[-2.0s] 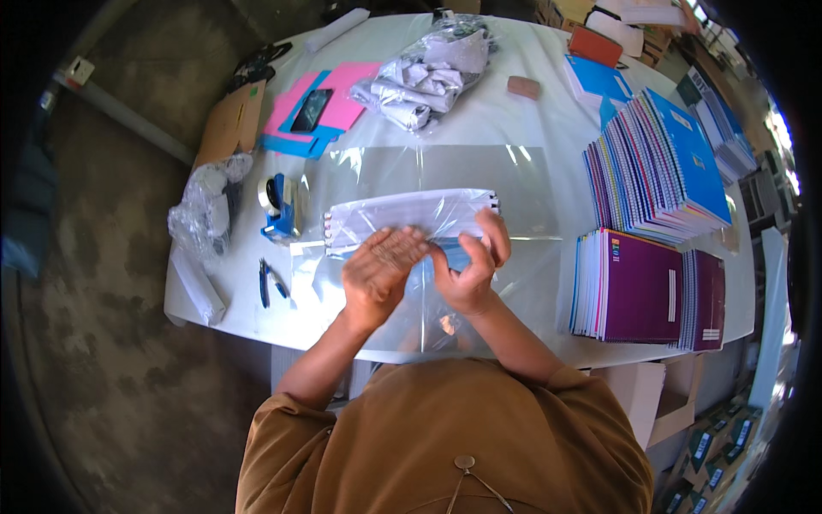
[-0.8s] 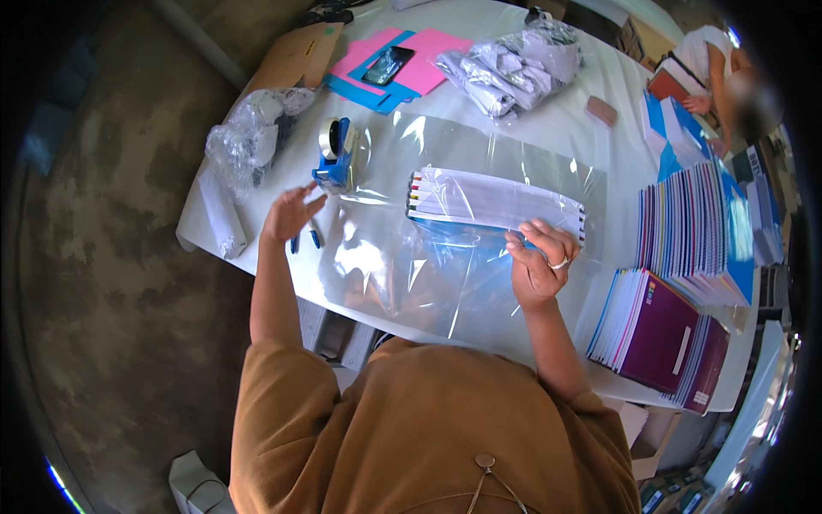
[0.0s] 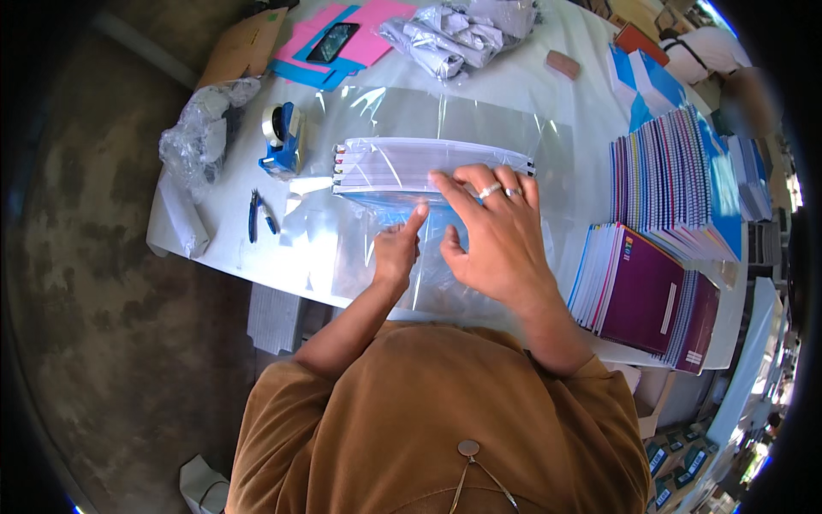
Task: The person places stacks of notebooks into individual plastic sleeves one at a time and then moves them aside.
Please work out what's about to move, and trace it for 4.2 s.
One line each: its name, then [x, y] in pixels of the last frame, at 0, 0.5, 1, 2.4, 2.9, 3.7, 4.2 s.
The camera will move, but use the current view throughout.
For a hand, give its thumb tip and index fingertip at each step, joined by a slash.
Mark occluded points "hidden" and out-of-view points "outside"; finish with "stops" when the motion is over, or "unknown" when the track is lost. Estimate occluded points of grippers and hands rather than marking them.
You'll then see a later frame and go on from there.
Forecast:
plastic-wrapped stack of spiral notebooks: [430, 177] [429, 177] [450, 170] [430, 163] [431, 169] [429, 163] [423, 163]
left hand: [419, 216]/[417, 245] [348, 212]/[384, 199] [353, 116]/[351, 120] [353, 171]/[347, 151] [237, 96]/[251, 68] [421, 187]/[421, 155] [396, 75]/[399, 55]
right hand: [455, 218]/[440, 163] [521, 219]/[543, 137] [556, 189]/[556, 134] [392, 163]/[403, 109] [392, 277]/[378, 249] [516, 181]/[581, 162] [412, 198]/[420, 155]

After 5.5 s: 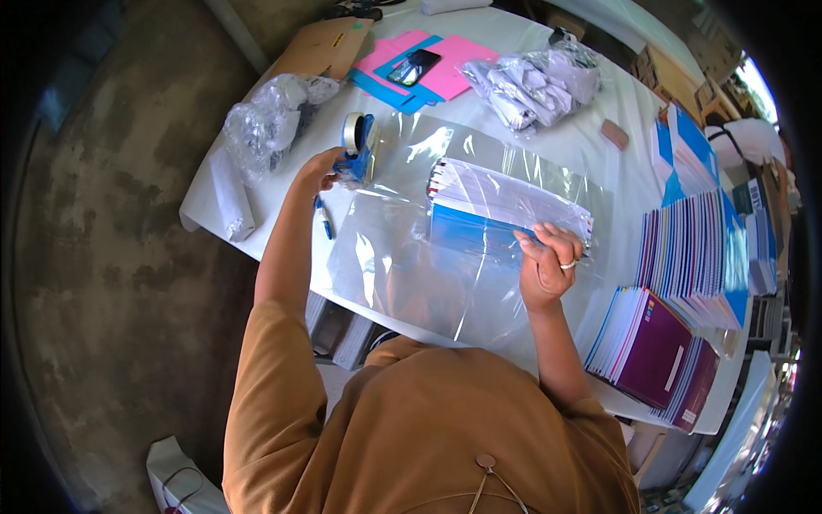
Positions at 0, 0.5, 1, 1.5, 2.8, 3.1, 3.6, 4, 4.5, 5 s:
plastic-wrapped stack of spiral notebooks: [506, 215] [499, 212] [492, 217] [519, 305] [707, 389] stops
clear plastic sheet: hidden hidden hidden hidden [557, 218] [523, 200] [477, 177] [486, 222] [485, 231] [500, 243]
left hand: [343, 146]/[344, 156] [306, 168]/[311, 175] [483, 246]/[464, 274] [472, 244]/[489, 252] [713, 250]/[693, 247] [541, 188]/[521, 154] [467, 225]/[466, 201] [485, 247]/[477, 214] [447, 279]/[447, 241] [470, 305]/[475, 267]
right hand: [517, 237]/[522, 245] [514, 233]/[522, 245] [513, 246]/[520, 205] [543, 364]/[542, 342] [731, 333]/[730, 330] [722, 338]/[732, 343] [581, 248]/[597, 221] [548, 232]/[579, 205] [573, 298]/[593, 277] [544, 321]/[571, 313]

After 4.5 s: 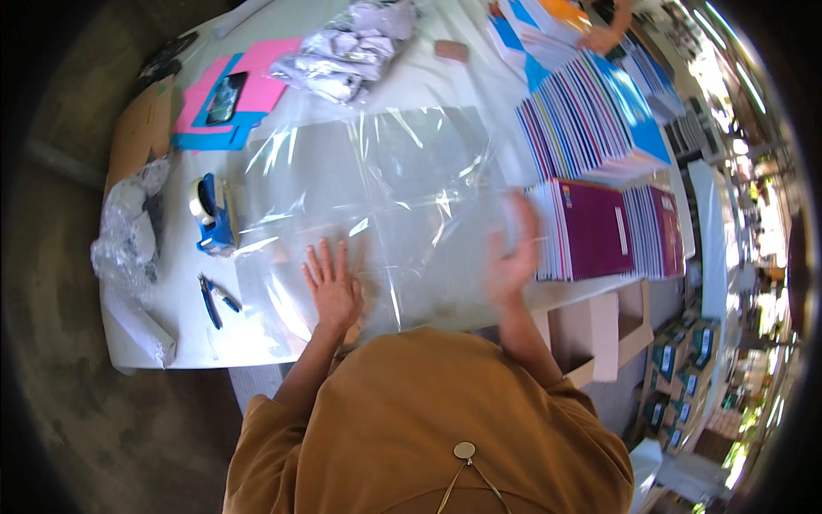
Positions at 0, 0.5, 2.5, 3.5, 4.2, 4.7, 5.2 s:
stack of spiral notebooks with blue cover: [627, 109] [627, 109] [627, 109] [627, 109] [627, 118] [532, 160] [458, 285]
clear plastic sheet: [366, 218] [387, 219] [393, 254] [393, 226] stops
left hand: [360, 279]/[340, 245] [396, 289]/[379, 252] [356, 361]/[363, 344] [385, 100]/[365, 86] [600, 96]/[584, 114] [441, 191]/[434, 185] [397, 285]/[391, 261]
right hand: [486, 238]/[495, 209] [474, 260]/[496, 238] [502, 334]/[510, 306] [648, 173]/[660, 176] [669, 174]/[654, 169] [585, 200]/[586, 168] [511, 300]/[504, 257]

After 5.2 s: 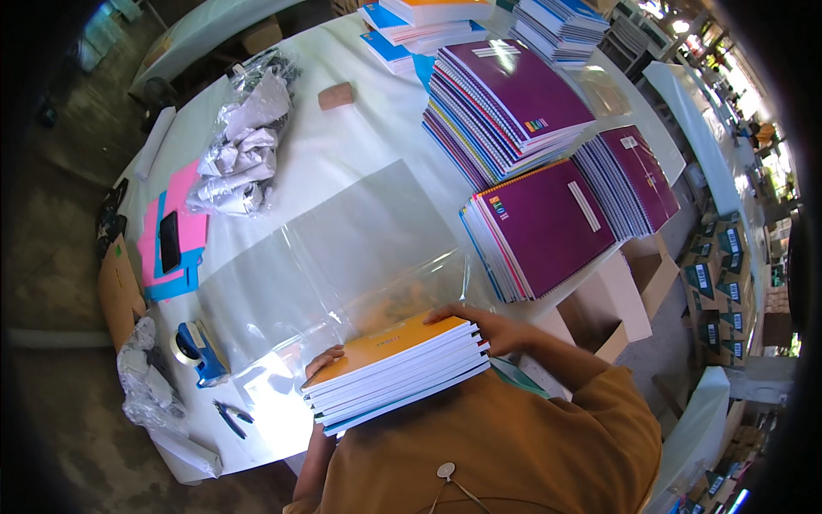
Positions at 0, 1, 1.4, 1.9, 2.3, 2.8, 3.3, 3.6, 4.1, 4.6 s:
stack of spiral notebooks with blue cover: [396, 366] [407, 374] [406, 379] [414, 391] [401, 370] [344, 328] [330, 312] [333, 310] [336, 317] [339, 314]
clear plastic sheet: [337, 302] [337, 302] [337, 302] [337, 302] [337, 302] [337, 302] [337, 302] [337, 302] [337, 302] [343, 323]
purple spiral notebook: [518, 87] [514, 73] [479, 76] [401, 350] [391, 332] hidden hidden hidden hidden hidden
left hand: [349, 378]/[338, 357] [352, 385]/[330, 364] [346, 379]/[320, 358] [345, 384]/[337, 368] [336, 361]/[332, 343] [355, 385]/[334, 361] [321, 355]/[319, 351] [320, 353]/[317, 353] [324, 358]/[325, 359] [260, 369]/[248, 372]
right hand: [461, 355]/[437, 317] [568, 117]/[560, 105] [570, 83]/[554, 59] [514, 361]/[422, 294] [469, 392]/[447, 303] [403, 352]/[406, 292] [365, 308]/[383, 304] [366, 307]/[385, 303] [370, 310]/[389, 311] [446, 281]/[456, 270]

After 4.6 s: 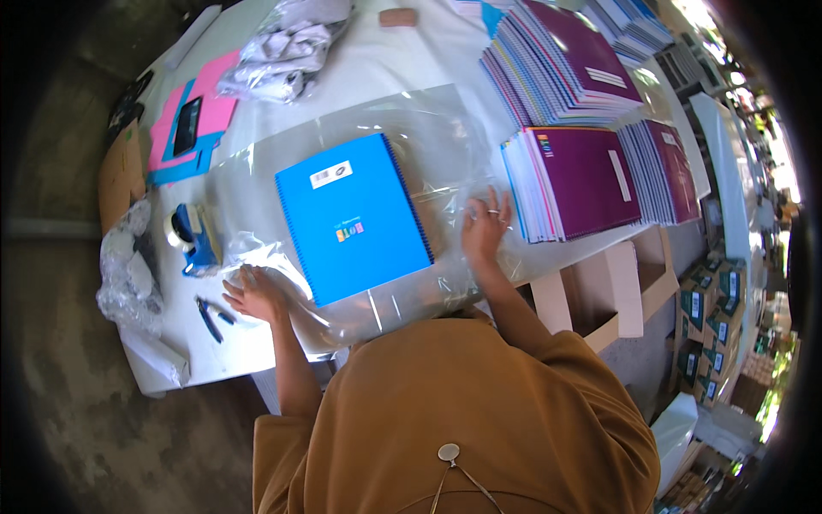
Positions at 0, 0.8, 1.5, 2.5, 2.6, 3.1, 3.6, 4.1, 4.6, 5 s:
stack of spiral notebooks with blue cover: [353, 218] [353, 218] [353, 218] [371, 219] [372, 219] [379, 210] [378, 208] [371, 216] stops
clear plastic sheet: [357, 229] [354, 229] [366, 220] [377, 238] [376, 239] [380, 225] [380, 223] [374, 228] [374, 225] [374, 219]
left hand: [253, 270]/[239, 272] [245, 257]/[263, 262] [355, 236]/[353, 250] [424, 324]/[422, 292] [438, 350]/[445, 323] [304, 309]/[306, 303] [186, 274]/[197, 271] [336, 213]/[328, 224] [307, 181]/[302, 193] [299, 191]/[303, 191]
right hand: [470, 209]/[482, 201] [471, 167]/[477, 168] [404, 195]/[409, 212] [360, 236]/[374, 243] [363, 240]/[373, 245] [386, 237]/[373, 231] [382, 234]/[357, 195] [374, 234]/[345, 190] [383, 195]/[397, 143] [394, 163]/[402, 150]

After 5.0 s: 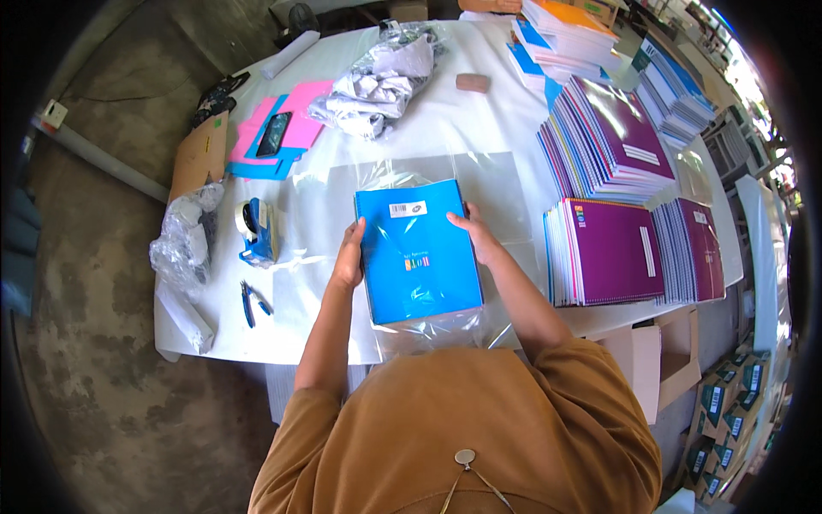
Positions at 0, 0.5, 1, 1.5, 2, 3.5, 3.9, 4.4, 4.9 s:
stack of spiral notebooks with blue cover: [417, 252] [416, 225] [413, 226] [412, 221] [408, 221] [412, 221] stops
clear plastic sheet: [419, 260] [416, 230] [410, 232] [407, 219] [410, 209] [412, 235] [419, 241] [412, 240] [416, 235]
left hand: [361, 218]/[363, 221] [357, 229]/[341, 204] [359, 230]/[336, 206] [344, 242]/[335, 219] [445, 256]/[410, 205] [243, 256]/[229, 250] [246, 240]/[249, 250] [225, 278]/[231, 281] [422, 255]/[417, 292]
right hand: [446, 213]/[455, 204] [454, 229]/[491, 179] [412, 294]/[426, 261] [393, 236]/[387, 193] [461, 238]/[482, 203] [431, 243]/[435, 249] [442, 239]/[443, 248] [436, 241]/[439, 251] [434, 242]/[424, 235]

